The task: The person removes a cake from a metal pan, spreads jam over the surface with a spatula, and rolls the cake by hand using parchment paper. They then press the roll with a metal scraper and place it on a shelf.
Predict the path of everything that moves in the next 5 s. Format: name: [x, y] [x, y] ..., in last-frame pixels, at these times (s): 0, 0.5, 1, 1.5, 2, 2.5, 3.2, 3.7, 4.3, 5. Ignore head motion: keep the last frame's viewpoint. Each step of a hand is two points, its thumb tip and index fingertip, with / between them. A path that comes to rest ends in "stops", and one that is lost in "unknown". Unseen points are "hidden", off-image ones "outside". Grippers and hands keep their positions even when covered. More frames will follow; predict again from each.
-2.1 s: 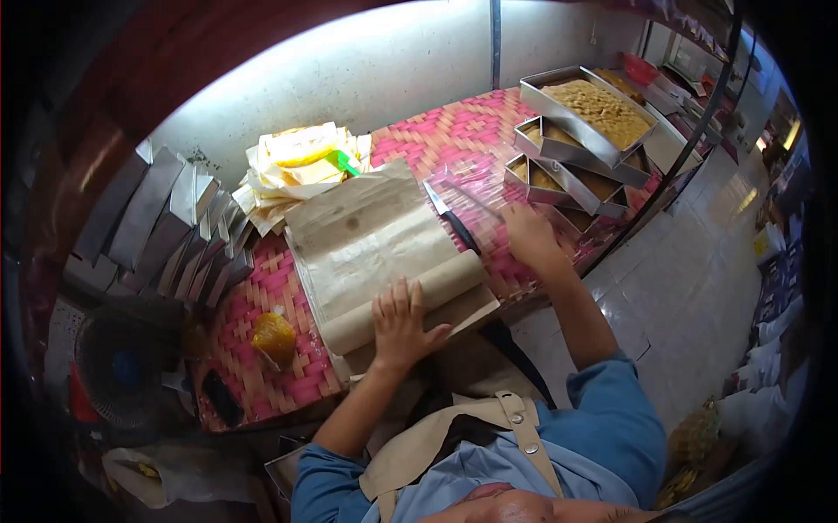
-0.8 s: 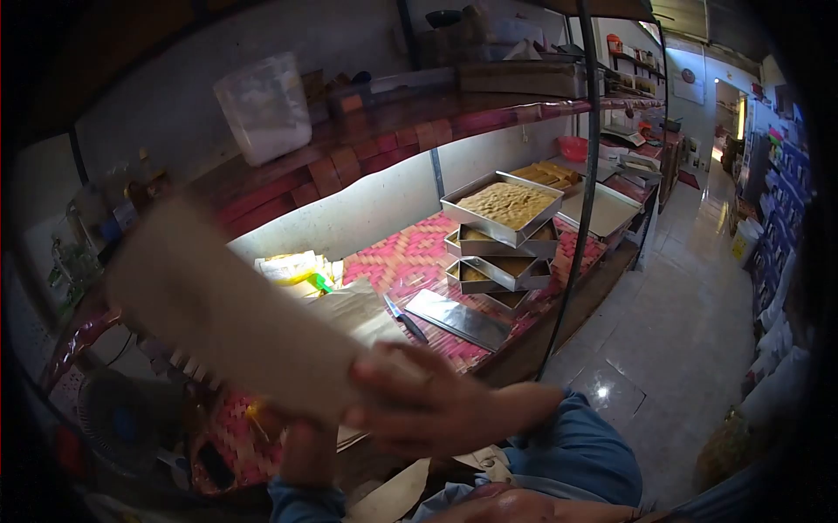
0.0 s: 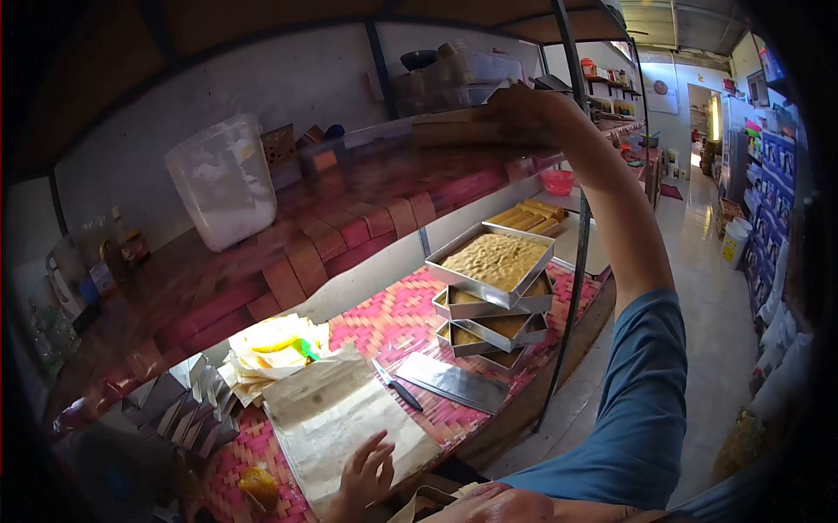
black-handled knife: [394, 384] [394, 384] [394, 384] [386, 379] [518, 266] [483, 298] [315, 401] [313, 394] [345, 408] [313, 483]
square metal cake pan: [491, 263] [491, 263] [491, 263] [491, 263] [491, 268] [448, 310] [366, 449] stops
square yellow sponge cake: [494, 259] [494, 259] [494, 259] [494, 259] [493, 261] [447, 310] [364, 450] [366, 448] [364, 448] [359, 446]
left hand: [389, 457]/[393, 450] [365, 485]/[363, 469] [373, 488]/[369, 475] [387, 496]/[374, 475] [386, 496]/[368, 472] [324, 477]/[316, 463] [313, 471]/[304, 463] [312, 471]/[298, 457] [311, 472]/[296, 458] [326, 491]/[311, 473]
right hand: [509, 136]/[476, 116] [486, 134]/[466, 119] [488, 126]/[496, 121] [396, 394]/[404, 374] [518, 277]/[541, 285] [487, 319]/[502, 316] [348, 400]/[335, 396] [334, 383]/[334, 388] [380, 404]/[382, 401] [360, 476]/[355, 478]

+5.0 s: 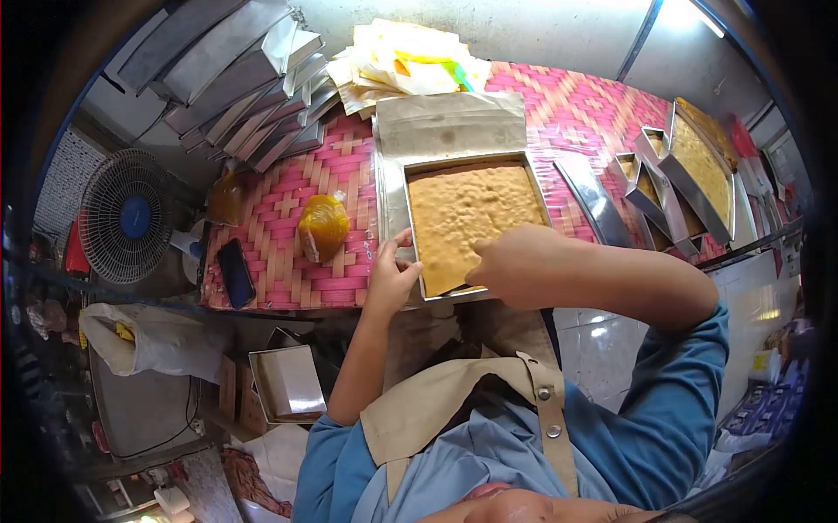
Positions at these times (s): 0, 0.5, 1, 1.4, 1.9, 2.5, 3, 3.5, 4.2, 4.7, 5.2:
black-handled knife: [465, 286] [527, 256] [479, 189] [446, 150] [559, 217] stops
square metal cake pan: [479, 225] [481, 227] [485, 233] [482, 224] [477, 224] [475, 209] [472, 214] [473, 212] [463, 171] [257, 306] [228, 405]
square yellow sponge cake: [477, 222] [480, 227] [484, 239] [481, 228] [479, 226] hidden hidden hidden [464, 212] stops
left hand: [417, 267]/[408, 233] [416, 269]/[406, 239] [424, 300]/[411, 259] [424, 291]/[412, 254] [406, 194]/[400, 178] [397, 273]/[401, 266] [400, 247]/[409, 233] [394, 246]/[401, 231] [384, 210]/[356, 179] [192, 398]/[171, 370] [218, 426]/[200, 418]
right hand: [509, 288]/[491, 282] [563, 238]/[546, 244] [421, 213]/[414, 203] [472, 150]/[470, 153] [546, 191]/[545, 187] [556, 235]/[552, 218] [551, 211]/[534, 206] [548, 208]/[532, 199] [547, 199]/[554, 151] [391, 324]/[366, 250] [373, 334]/[352, 310]

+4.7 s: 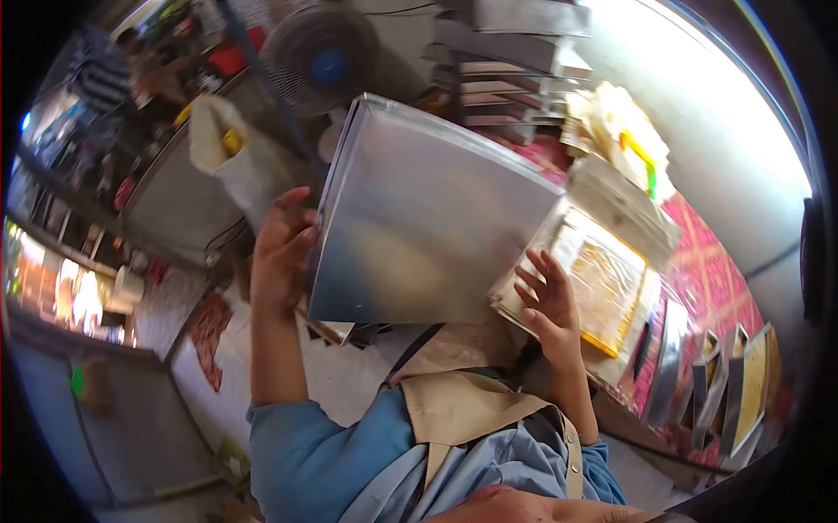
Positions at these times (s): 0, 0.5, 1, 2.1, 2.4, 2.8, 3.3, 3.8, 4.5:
square metal cake pan: [419, 216] [282, 264] [333, 288] stops
white parchment liner: [596, 282] [596, 282] [596, 282] [600, 277] [602, 274] [607, 272] [657, 274] [699, 146] [628, 116]
left hand: [311, 231]/[305, 194] [258, 272]/[250, 253] [312, 327]/[319, 315] [543, 233]/[548, 226] [547, 225]/[556, 225] [554, 223]/[560, 227] [566, 236]/[555, 223] [527, 303]/[539, 261] [501, 229]/[471, 178]
right hand: [524, 314]/[545, 250] [493, 311]/[490, 282] [519, 332]/[515, 314] [550, 295]/[556, 296] [553, 280]/[552, 284] [616, 273]/[608, 262] [714, 277]/[701, 268] [701, 103]/[702, 104] [562, 262]/[562, 255]

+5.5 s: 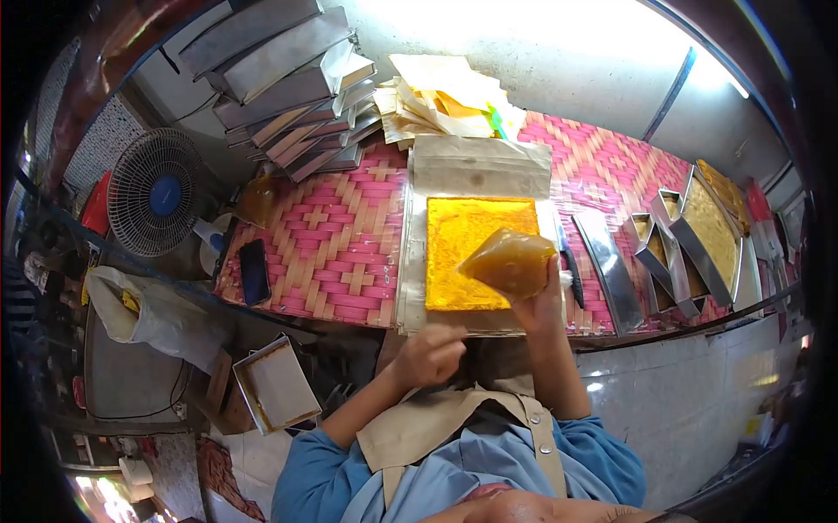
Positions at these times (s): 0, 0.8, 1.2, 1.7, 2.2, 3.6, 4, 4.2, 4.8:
plastic piping bag of jam: [511, 263] [513, 233] [532, 222] [545, 246] [555, 245] [347, 256] stops
green spatula: [498, 123] [498, 123] [498, 123] [498, 123] [498, 123] [505, 183] [470, 298] [476, 255] [482, 261]
left hand: [462, 360]/[459, 342] [418, 341]/[410, 319] [376, 352]/[386, 360] [374, 364]/[370, 365] [439, 329]/[446, 293] [367, 289]/[339, 267] [443, 319]/[407, 262] [440, 317]/[405, 262] [439, 314]/[400, 259]
right hand: [552, 257]/[523, 241] [513, 231]/[522, 214] [537, 215]/[543, 207] [549, 236]/[557, 227] [585, 238]/[575, 229] [532, 206]/[529, 192] [512, 316]/[499, 305] [515, 279]/[501, 266] [519, 283]/[509, 270]

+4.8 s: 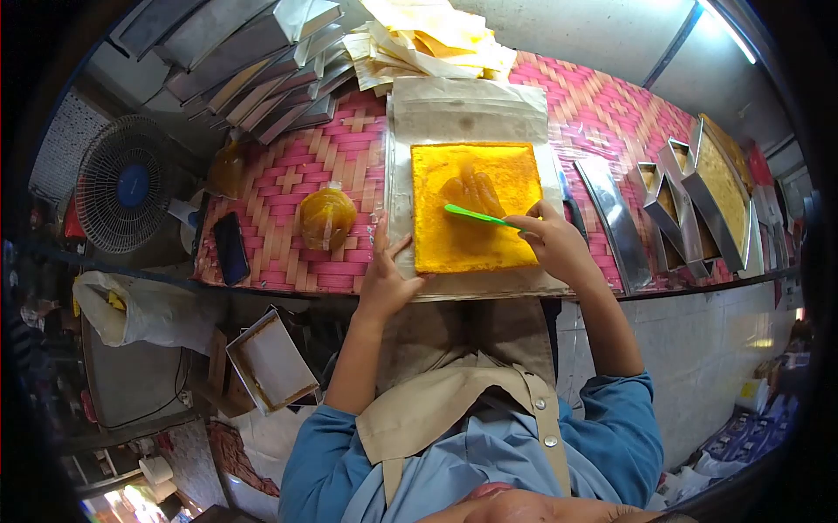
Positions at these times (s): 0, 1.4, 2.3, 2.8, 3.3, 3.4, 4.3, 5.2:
green spatula: [478, 216] [562, 226] [518, 202] [506, 195] [546, 152] [518, 170] [445, 200] [495, 152]
right hand: [521, 239]/[509, 224] [587, 258]/[573, 244] [552, 237]/[536, 219] [553, 218]/[533, 201] [574, 185]/[568, 170] [550, 198]/[544, 184] [492, 209]/[477, 202] [527, 171]/[508, 160]

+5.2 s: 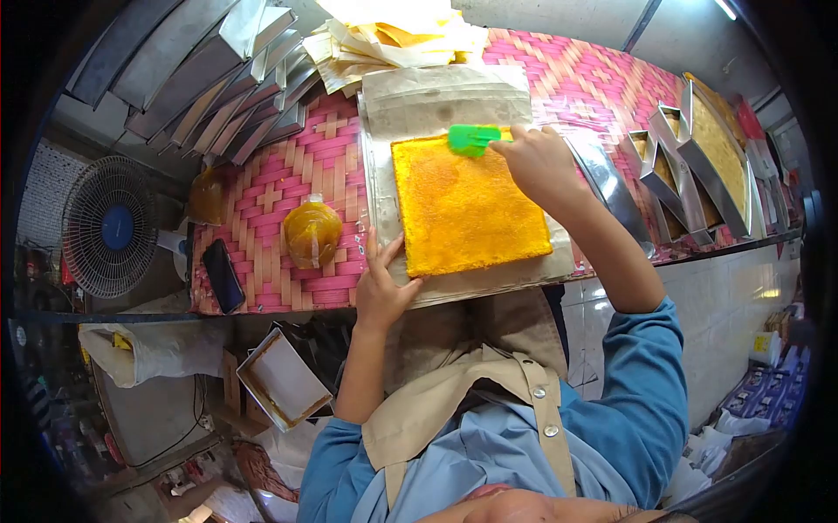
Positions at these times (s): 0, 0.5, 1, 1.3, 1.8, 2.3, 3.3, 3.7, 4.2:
green spatula: [478, 140] [496, 142] [457, 177] [434, 235] [472, 237] [521, 156] [479, 256] [468, 191] [458, 44]
left hand: [427, 276]/[372, 228] [425, 277]/[371, 228] [425, 277]/[371, 228] [424, 276]/[372, 228] [424, 278]/[372, 229] [427, 278]/[371, 228] [429, 283]/[364, 230] [286, 301]/[344, 229] [408, 307]/[395, 281]
right hand: [514, 157]/[492, 148] [530, 165]/[513, 152] [495, 211]/[487, 200] [484, 244]/[470, 234] [525, 265]/[508, 248] [554, 187]/[545, 173] [529, 268]/[516, 252] [511, 231]/[503, 215] [477, 41]/[484, 35]

